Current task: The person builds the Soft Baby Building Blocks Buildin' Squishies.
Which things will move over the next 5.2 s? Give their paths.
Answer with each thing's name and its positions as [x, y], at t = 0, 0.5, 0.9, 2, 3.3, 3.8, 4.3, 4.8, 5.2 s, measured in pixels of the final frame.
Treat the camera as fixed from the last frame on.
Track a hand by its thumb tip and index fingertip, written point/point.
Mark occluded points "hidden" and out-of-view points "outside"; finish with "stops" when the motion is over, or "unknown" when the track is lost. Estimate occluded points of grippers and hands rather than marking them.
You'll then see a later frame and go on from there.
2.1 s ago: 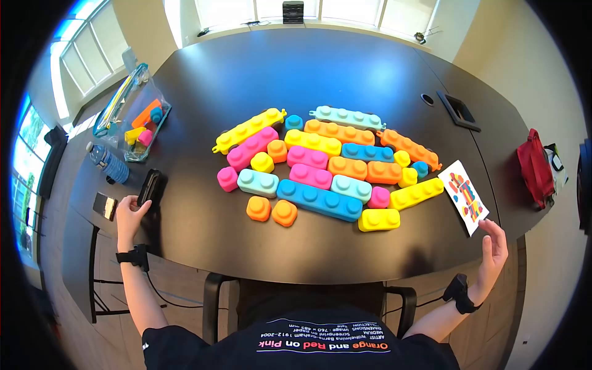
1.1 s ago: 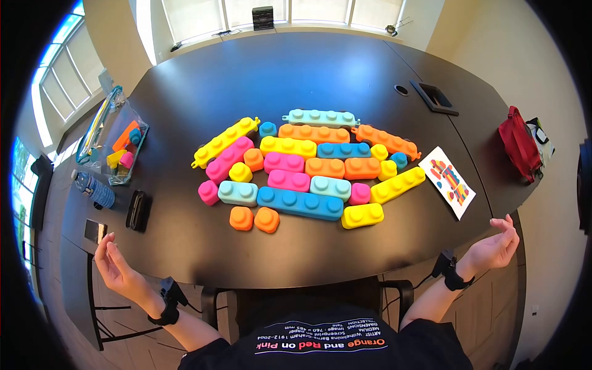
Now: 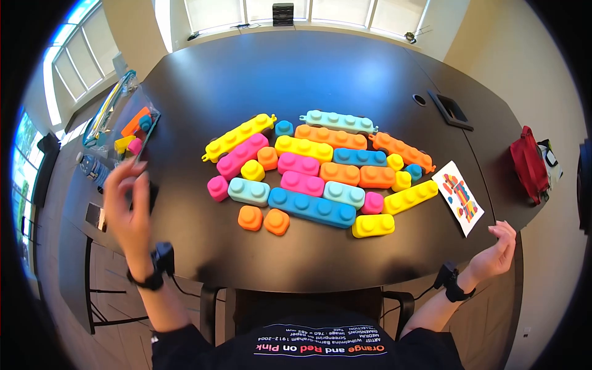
yellow wheeled base block: [239, 136] [243, 132] [241, 119] [330, 239] [322, 232] [321, 230] [322, 231] stops
pink single-stud block: [217, 188] [217, 188] [217, 188] [217, 188] [217, 188] [216, 188] [244, 197] [291, 229] [293, 227]
left hand: [140, 175]/[134, 158] [229, 145]/[227, 130] [227, 142]/[219, 122] [305, 253]/[304, 227] [276, 219]/[278, 198] [214, 191]/[209, 171] [243, 209]/[244, 181] [289, 239]/[296, 217] [289, 236]/[293, 214]
right hand: [508, 234]/[496, 230] [463, 227]/[461, 231] [434, 225]/[437, 228] [363, 244]/[367, 229] [363, 236]/[363, 221] stops

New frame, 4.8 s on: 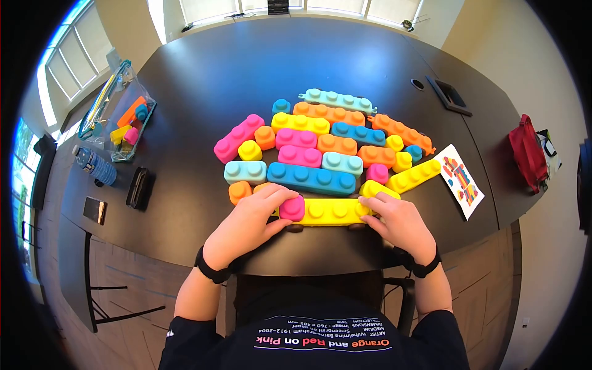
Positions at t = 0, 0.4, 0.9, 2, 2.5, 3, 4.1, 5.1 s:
yellow wheeled base block: [326, 212] [327, 212] [327, 211] [329, 216] [329, 216] [326, 223] stops
pink three-stud block: [239, 137] [239, 137] [239, 137] [297, 147] [345, 194] [340, 206] [338, 209] [346, 211]
left hand: [290, 220]/[296, 197] [290, 217]/[293, 194] [290, 218]/[293, 193] [258, 164]/[268, 131] [294, 209]/[301, 168] [283, 215]/[292, 193] [284, 216]/[293, 191] [253, 155]/[246, 140]
right hand: [365, 217]/[364, 201] [364, 218]/[364, 201] [364, 218]/[364, 202] [370, 201]/[375, 165] [370, 210]/[374, 175] [357, 218]/[356, 191] [354, 219]/[349, 196] [373, 214]/[372, 197]

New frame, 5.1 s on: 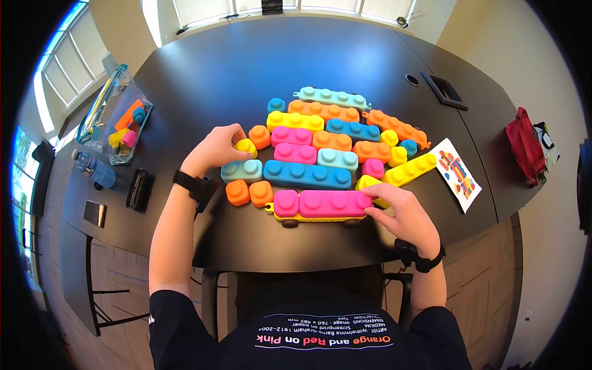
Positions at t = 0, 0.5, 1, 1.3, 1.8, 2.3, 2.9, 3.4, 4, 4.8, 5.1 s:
yellow single-stud block: [245, 148] [308, 197] [312, 198] [312, 198] [315, 202] [315, 202] [315, 202] [315, 198] [310, 199] [305, 206] [305, 206]
light blue two-stud block: [241, 170] [241, 170] [241, 170] [241, 170] [241, 170] [242, 169] [336, 181] [355, 196] stops
left hand: [249, 154]/[241, 139] [304, 212]/[319, 179] [310, 212]/[319, 182] [310, 212]/[318, 183] [297, 205]/[308, 174] [226, 179]/[235, 156] [310, 196]/[322, 158] [308, 214]/[318, 183] [304, 211]/[312, 182] [283, 201]/[286, 164] [236, 198]/[235, 164]
right hand: [368, 208]/[367, 192] [366, 208]/[365, 192] [366, 208]/[364, 192] [366, 208]/[363, 193] [366, 208]/[364, 192] [369, 205]/[369, 188] [350, 198]/[352, 154] [367, 210]/[368, 179] [356, 207]/[352, 182] [358, 209]/[356, 181] [365, 211]/[365, 182]

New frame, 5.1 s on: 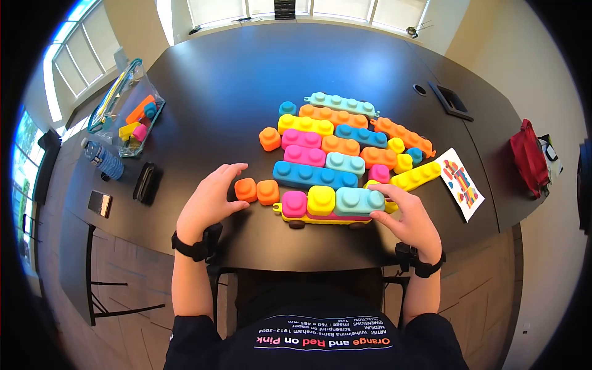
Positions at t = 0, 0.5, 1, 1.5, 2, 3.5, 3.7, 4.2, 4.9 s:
yellow wheeled base block: [325, 222] [318, 221] [330, 221] [314, 220] [313, 221] [321, 221] [318, 223] [273, 221] [244, 176]
pink three-stud block: [337, 217] [337, 217] [337, 217] [337, 217] [337, 217] [329, 217] [325, 219] [274, 215] [247, 167]
yellow single-stud block: [321, 200] [321, 200] [321, 200] [321, 200] [321, 200] [304, 200] [300, 201] [232, 209] [217, 160]
light blue two-stud block: [360, 201] [347, 200] [357, 201] [357, 201] [356, 200] [342, 212] [337, 215] [279, 207] [251, 156]
orange single-stud block: [245, 190] [308, 174] [336, 194] [335, 194] [335, 194] [333, 195] [329, 196] [252, 190] [233, 142]
orange single-stud block: [267, 191] [267, 191] [267, 191] [261, 187] [328, 154] [363, 196] [360, 197] [284, 179] [256, 132]
left hand: [245, 196]/[245, 162] [301, 187]/[304, 155] [328, 209]/[339, 175] [257, 194]/[264, 171] [315, 170]/[322, 134] [305, 221]/[307, 187] [297, 219]/[298, 189] [248, 227]/[234, 195] [225, 182]/[212, 156]
right hand: [371, 213]/[371, 185] [358, 212]/[359, 185] [356, 213]/[356, 185] [355, 212]/[356, 185] [351, 204]/[355, 161] [357, 219]/[363, 182] [355, 220]/[360, 184] [360, 229]/[358, 193] [364, 227]/[361, 204]

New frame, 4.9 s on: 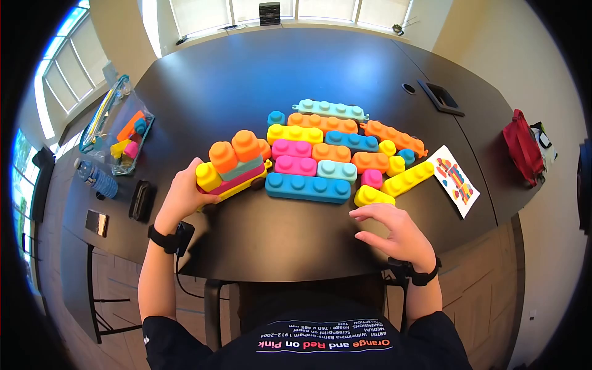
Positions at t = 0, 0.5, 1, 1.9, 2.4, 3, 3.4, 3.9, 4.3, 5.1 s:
light blue wheeled base block: [330, 109] [330, 109] [330, 109] [331, 107] [342, 122] [323, 219] stops
left hand: [218, 197]/[203, 172] [218, 188]/[205, 153] [240, 216]/[234, 205] [241, 226]/[238, 216] [254, 226]/[248, 202] [276, 237]/[283, 200] [287, 234]/[289, 206] [286, 224]/[285, 195] [283, 225]/[282, 198] [285, 224]/[285, 201]
right hand: [359, 234]/[354, 212] [378, 214]/[377, 193] [368, 113]/[370, 104] [360, 111]/[363, 105] [389, 139]/[392, 124] [361, 222]/[363, 207] [362, 220]/[363, 208] [375, 162]/[378, 149] [401, 150]/[406, 149] [534, 158]/[532, 156]

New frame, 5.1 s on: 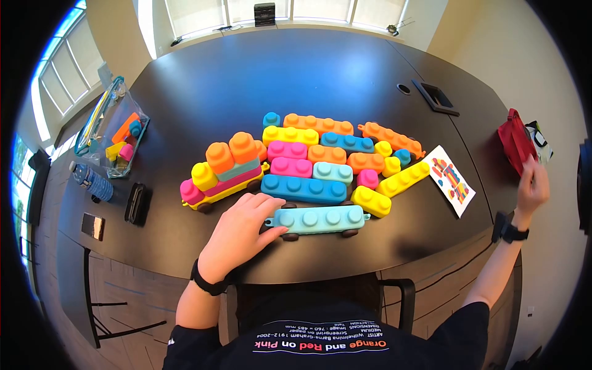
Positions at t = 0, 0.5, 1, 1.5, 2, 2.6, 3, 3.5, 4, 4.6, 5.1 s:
light blue wheeled base block: [318, 219] [318, 219] [318, 219] [319, 220] [320, 233] stops
orange four-stud block: [318, 125] [317, 124] [320, 123] [336, 155] [322, 218] stops
blue single-stud block: [271, 119] [271, 119] [271, 119] [271, 119] [271, 119] [271, 119] [271, 119] [271, 119] hidden hidden [286, 197]
left hand: [283, 227]/[282, 203] [280, 227]/[280, 204] [282, 228]/[278, 203] [283, 218]/[267, 166] [280, 228]/[280, 204] [275, 224]/[276, 204] [276, 224]/[276, 205] [282, 213]/[280, 192] [285, 102]/[285, 101] [305, 96]/[306, 90] [283, 200]/[289, 182]
right hand: [530, 158]/[528, 156] [356, 128]/[349, 118] [349, 128]/[345, 121] [385, 163]/[382, 146] [367, 217]/[361, 203] [361, 219]/[358, 204] stops

